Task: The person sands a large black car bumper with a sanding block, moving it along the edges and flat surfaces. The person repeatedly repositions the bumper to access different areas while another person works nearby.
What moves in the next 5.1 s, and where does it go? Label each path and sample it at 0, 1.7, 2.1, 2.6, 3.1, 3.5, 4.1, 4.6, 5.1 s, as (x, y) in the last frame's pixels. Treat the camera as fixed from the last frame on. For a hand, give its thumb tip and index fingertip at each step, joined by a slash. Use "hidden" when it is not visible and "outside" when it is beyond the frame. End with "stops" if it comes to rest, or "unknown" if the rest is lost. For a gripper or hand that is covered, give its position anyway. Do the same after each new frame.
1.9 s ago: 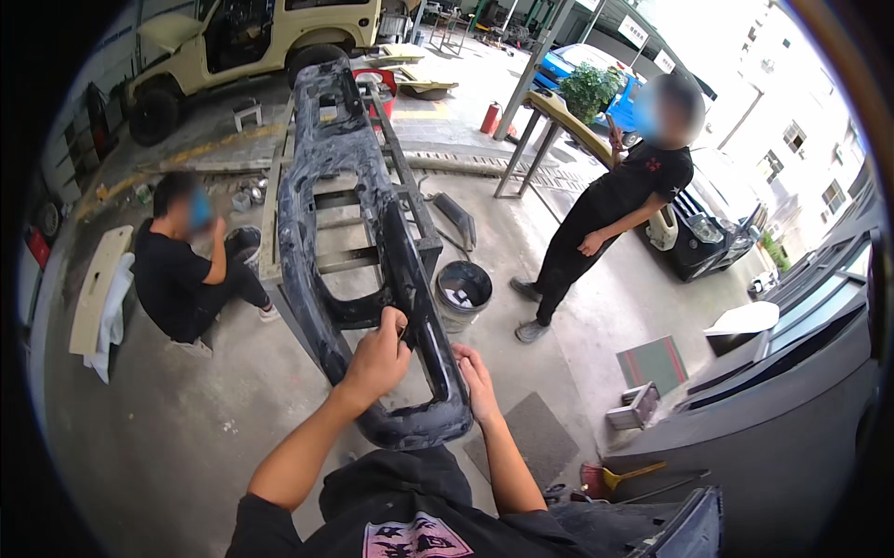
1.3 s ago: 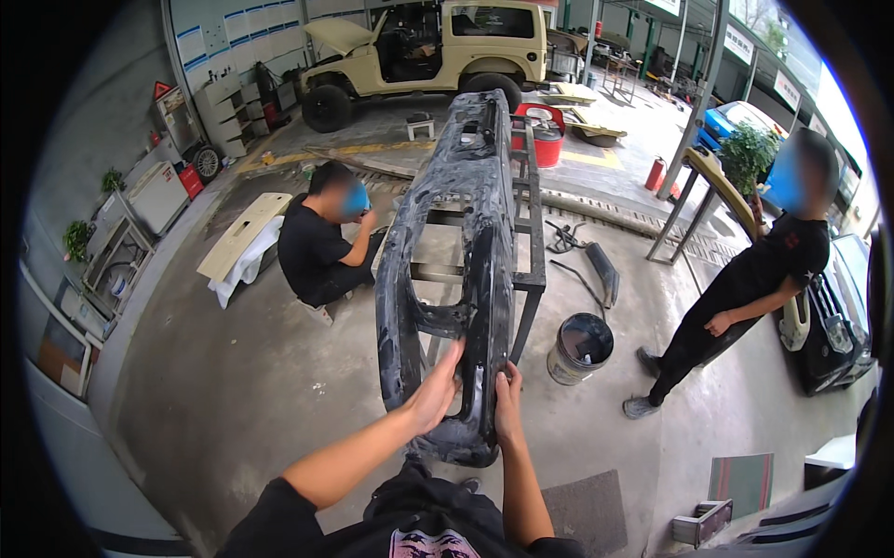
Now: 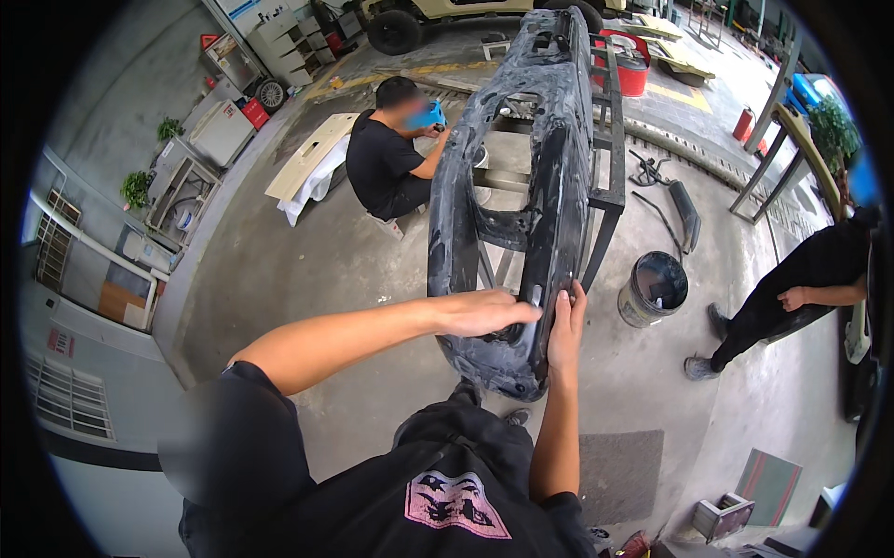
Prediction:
black car bumper: (520, 188) (519, 191) (514, 187) (517, 190) (517, 191) (515, 192) (516, 188) (518, 169) (523, 175)
left hand: (535, 313)/(518, 323) (440, 272)/(455, 276) (442, 218)/(447, 218) (439, 262)/(452, 270) (435, 276)/(453, 286) (446, 265)/(453, 272) (447, 290)/(454, 296) (441, 286)/(452, 292) (452, 281)/(474, 271)
right hand: (562, 294)/(570, 281) (563, 307)/(571, 288) (561, 307)/(569, 289) (561, 306)/(570, 289) (562, 307)/(569, 288) (565, 306)/(571, 287) (561, 307)/(568, 290) (548, 307)/(561, 293) (535, 356)/(559, 334)

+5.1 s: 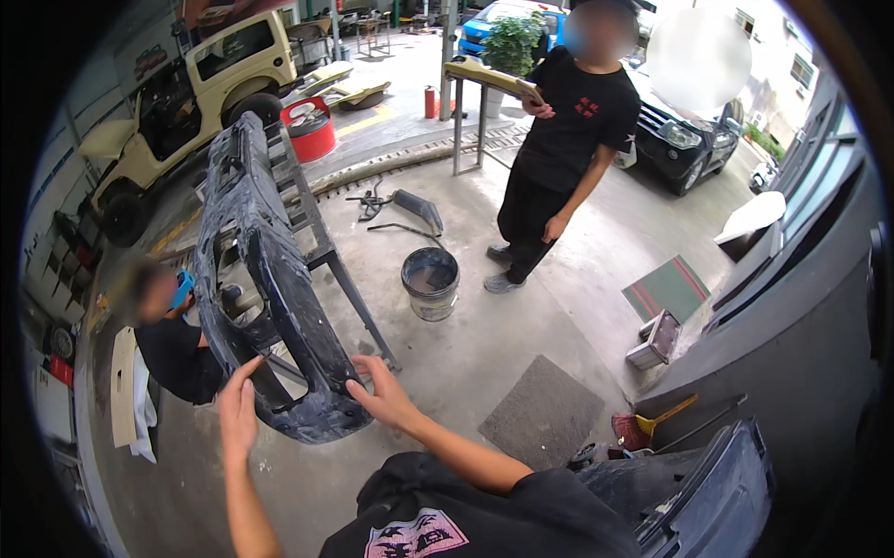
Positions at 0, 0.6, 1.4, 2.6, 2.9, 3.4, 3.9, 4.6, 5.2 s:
black car bumper: (258, 279) (255, 281) (255, 281) (255, 281) (255, 281) (255, 281) (255, 281) (255, 281) (267, 312)
dark sanding block: hidden (424, 404) (498, 280) (439, 308) (437, 291) (414, 288) (432, 476) (234, 345) hidden
left hand: (253, 379)/(262, 363) (417, 417)/(420, 406) (488, 285)/(491, 275) (402, 346)/(404, 346) (412, 335)/(415, 336) (414, 296)/(412, 296) (423, 477)/(412, 482) (231, 362)/(228, 343) (229, 357)/(231, 354)
right hand: (349, 385)/(352, 358) (437, 406)/(444, 406) (503, 286)/(500, 281) (438, 314)/(438, 313) (435, 294)/(433, 292) (414, 288)/(405, 292) (445, 465)/(418, 478) (293, 305)/(292, 312) (243, 279)/(243, 269)

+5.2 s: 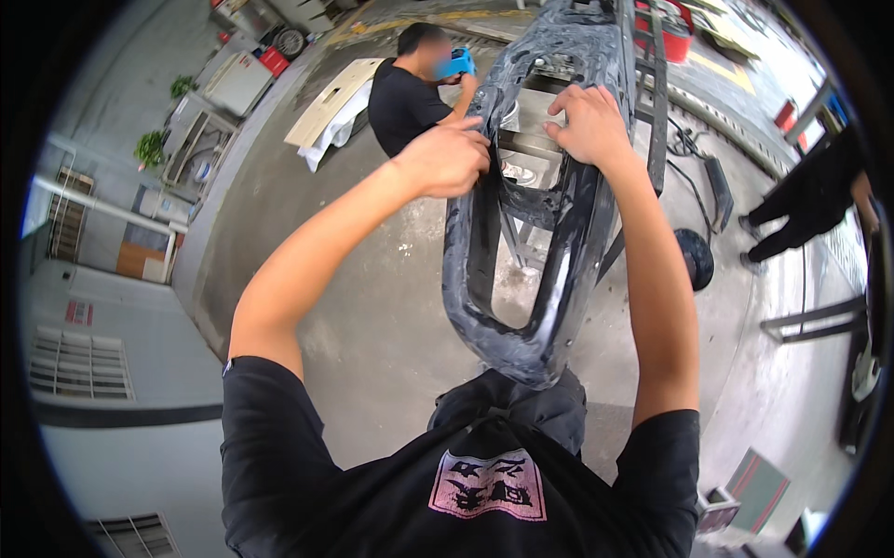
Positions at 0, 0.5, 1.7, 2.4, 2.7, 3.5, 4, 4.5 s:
black car bumper: (542, 167) (549, 169) (531, 173) (528, 174) (528, 175) (535, 160) (546, 141) (549, 132)
left hand: (468, 188)/(473, 185) (462, 240)/(468, 238) (475, 227)/(485, 224) (467, 229)/(472, 224) (496, 255)/(489, 226) (474, 244)/(470, 238) (443, 258)/(466, 263) (448, 220)/(465, 223)
right hand: (550, 126)/(557, 114) (554, 125)/(556, 124) (544, 120)/(544, 115) (539, 119)/(542, 116) (541, 119)/(543, 116) (534, 128)/(542, 121) (530, 129)/(537, 124) (524, 129)/(534, 125)

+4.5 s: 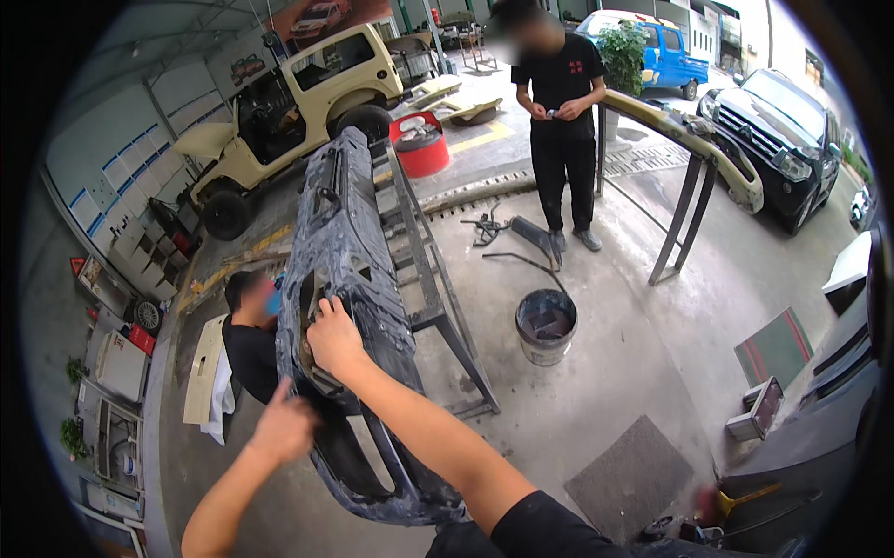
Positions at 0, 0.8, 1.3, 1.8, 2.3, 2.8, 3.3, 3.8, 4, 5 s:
black car bumper: (349, 328) (353, 346) (352, 352) (349, 356) (349, 354) (351, 356) (352, 363) (353, 365) (357, 367) (353, 360)
left hand: (312, 443)/(326, 438) (333, 453)/(336, 451) (312, 408)/(312, 408) (302, 386)/(304, 384) (331, 422)/(325, 419) (344, 437)/(340, 437) (356, 453)/(352, 452) (349, 473)/(364, 473) (345, 470)/(358, 469) (375, 500)/(387, 499)

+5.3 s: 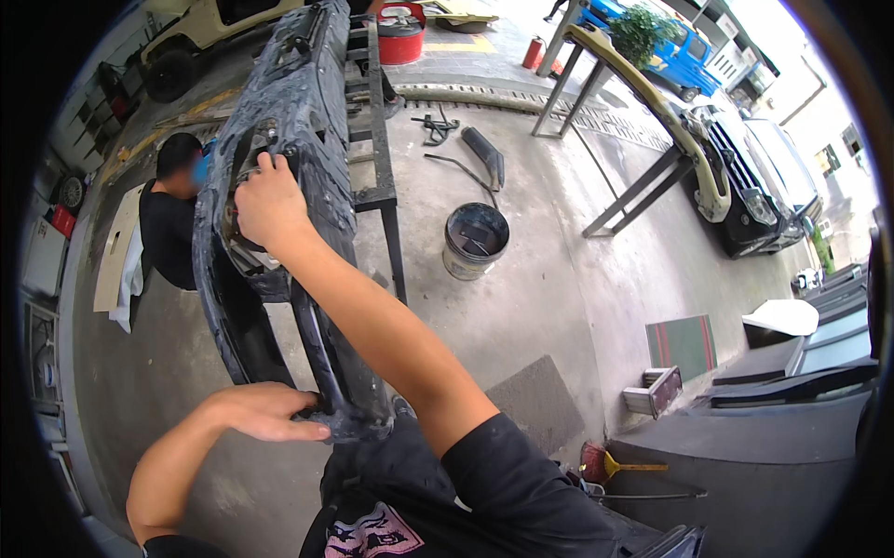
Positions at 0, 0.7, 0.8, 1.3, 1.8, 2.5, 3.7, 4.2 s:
black car bumper: (279, 223) (271, 223) (271, 225) (266, 218) (247, 212) (252, 230) (252, 260) (255, 279)
dark sanding block: (310, 406) (295, 411) hidden hidden hidden hidden hidden (328, 403)
left hand: (316, 434)/(303, 416) (316, 429)/(303, 419) (334, 426)/(309, 417) (342, 419)/(317, 401) (336, 395)/(341, 406) (343, 396)/(350, 392) (228, 359)/(248, 343) (312, 412)/(307, 410)
right hand: (238, 215)/(249, 201) (244, 211)/(254, 199) (245, 213)/(255, 199) (243, 197)/(256, 191) (355, 373)/(360, 343) (355, 386)/(378, 366) (344, 404)/(360, 376) (345, 407)/(361, 375)

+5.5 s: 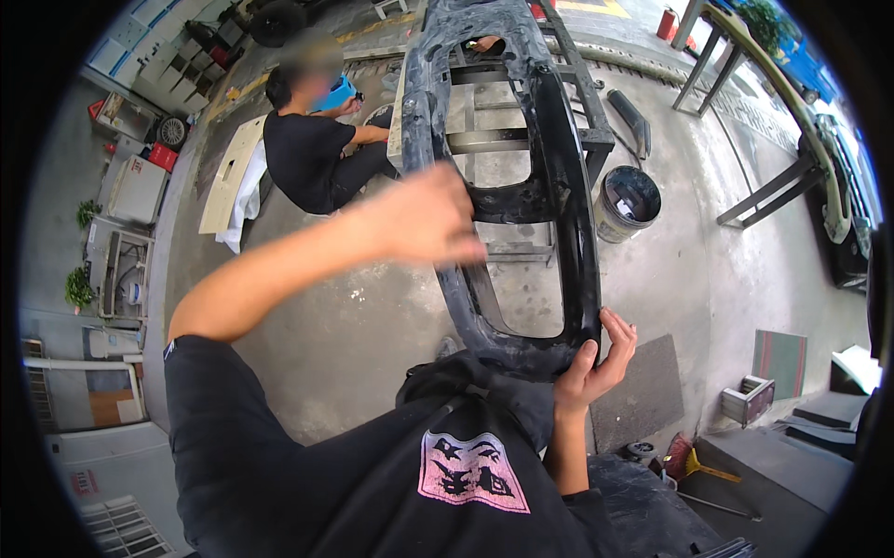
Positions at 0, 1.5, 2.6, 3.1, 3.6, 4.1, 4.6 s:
black car bumper: (500, 174) (506, 169) (505, 182) (504, 161) (528, 187) (544, 218) (476, 130)
left hand: (478, 258)/(460, 236) (494, 270)/(472, 248) (485, 280)/(458, 257) (492, 257)/(456, 247) (475, 288)/(480, 286) (499, 240)/(512, 244) (506, 225)/(519, 225)
right hand: (588, 338)/(604, 311) (603, 328)/(617, 314) (596, 330)/(613, 313) (606, 324)/(619, 312) (635, 332)/(645, 313) (649, 342)/(656, 320) (523, 298)/(563, 274)

